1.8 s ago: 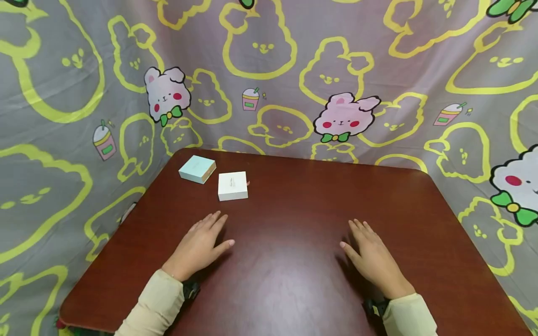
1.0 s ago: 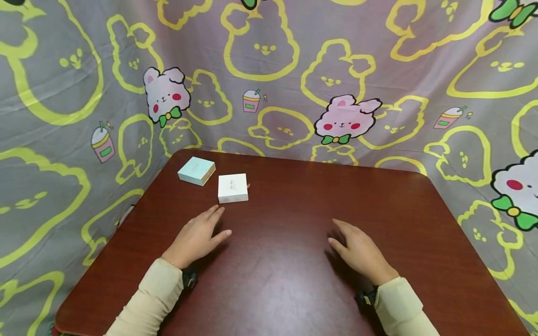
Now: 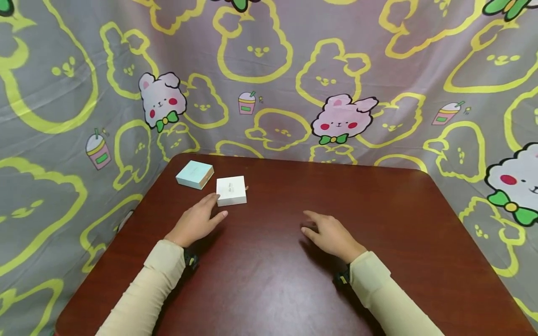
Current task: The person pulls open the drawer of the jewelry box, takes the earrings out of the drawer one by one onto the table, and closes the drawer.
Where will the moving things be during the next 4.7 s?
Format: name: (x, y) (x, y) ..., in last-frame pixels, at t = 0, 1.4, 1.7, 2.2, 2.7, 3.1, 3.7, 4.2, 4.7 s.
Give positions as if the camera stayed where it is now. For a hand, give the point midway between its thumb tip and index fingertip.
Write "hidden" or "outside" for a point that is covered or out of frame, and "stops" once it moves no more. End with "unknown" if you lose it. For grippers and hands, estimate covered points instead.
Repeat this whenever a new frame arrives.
white jewelry box with sliding drawer: (231, 189) (234, 189) (234, 191) (234, 192) (236, 195) (238, 198) (241, 203) (243, 206) (250, 212)
left hand: (222, 204) (227, 187) (229, 186) (228, 187) (230, 190) (232, 193) (232, 194) (234, 197) (241, 204)
right hand: (302, 221) (299, 217) (297, 216) (295, 216) (290, 217) (287, 216) (286, 218) (283, 219) (279, 221)

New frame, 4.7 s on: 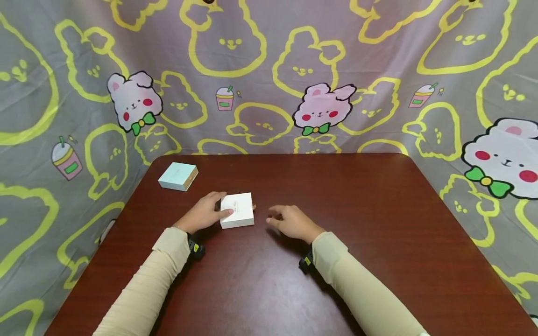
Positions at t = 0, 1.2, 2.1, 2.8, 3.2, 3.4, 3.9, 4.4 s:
white jewelry box with sliding drawer: (237, 209) (239, 211) (255, 212) (263, 214) (269, 215) (271, 216) (274, 219) (277, 221)
right hand: (267, 215) (254, 212) (268, 212) (276, 215) (282, 216) (284, 217) (288, 219) (290, 222)

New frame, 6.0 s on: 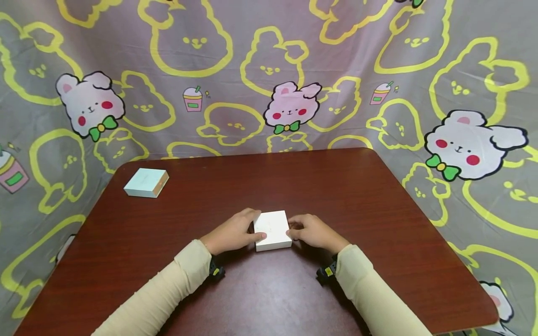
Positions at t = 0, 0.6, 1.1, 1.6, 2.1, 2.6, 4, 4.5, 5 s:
white jewelry box with sliding drawer: (272, 230) (277, 233) (281, 234) (286, 237) (290, 239) (294, 241) (309, 246) stops
left hand: (263, 223) (269, 226) (273, 228) (277, 230) (281, 233) (285, 236) (298, 240) stops
right hand: (285, 229) (290, 232) (295, 234) (299, 236) (303, 239) (307, 242) (322, 245) stops

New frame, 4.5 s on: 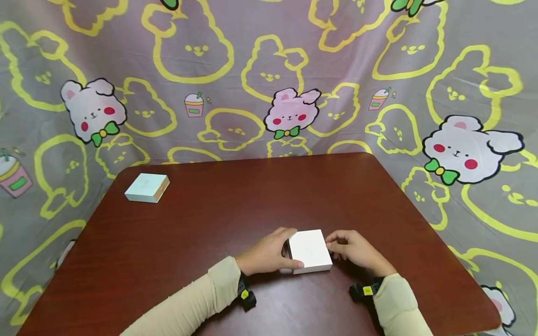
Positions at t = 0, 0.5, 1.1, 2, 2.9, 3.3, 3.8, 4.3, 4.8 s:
right hand: (325, 247) (327, 249) (328, 248) (331, 248) (335, 247) (337, 248) (339, 248) (342, 246) (345, 244)

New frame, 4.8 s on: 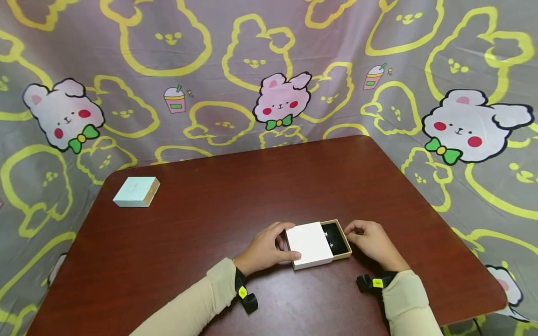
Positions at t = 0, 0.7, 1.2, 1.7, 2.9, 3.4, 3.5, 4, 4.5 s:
right hand: (346, 235) (349, 234) (350, 229) (347, 230) (349, 224) (339, 227) (338, 227) (332, 226) (329, 230)

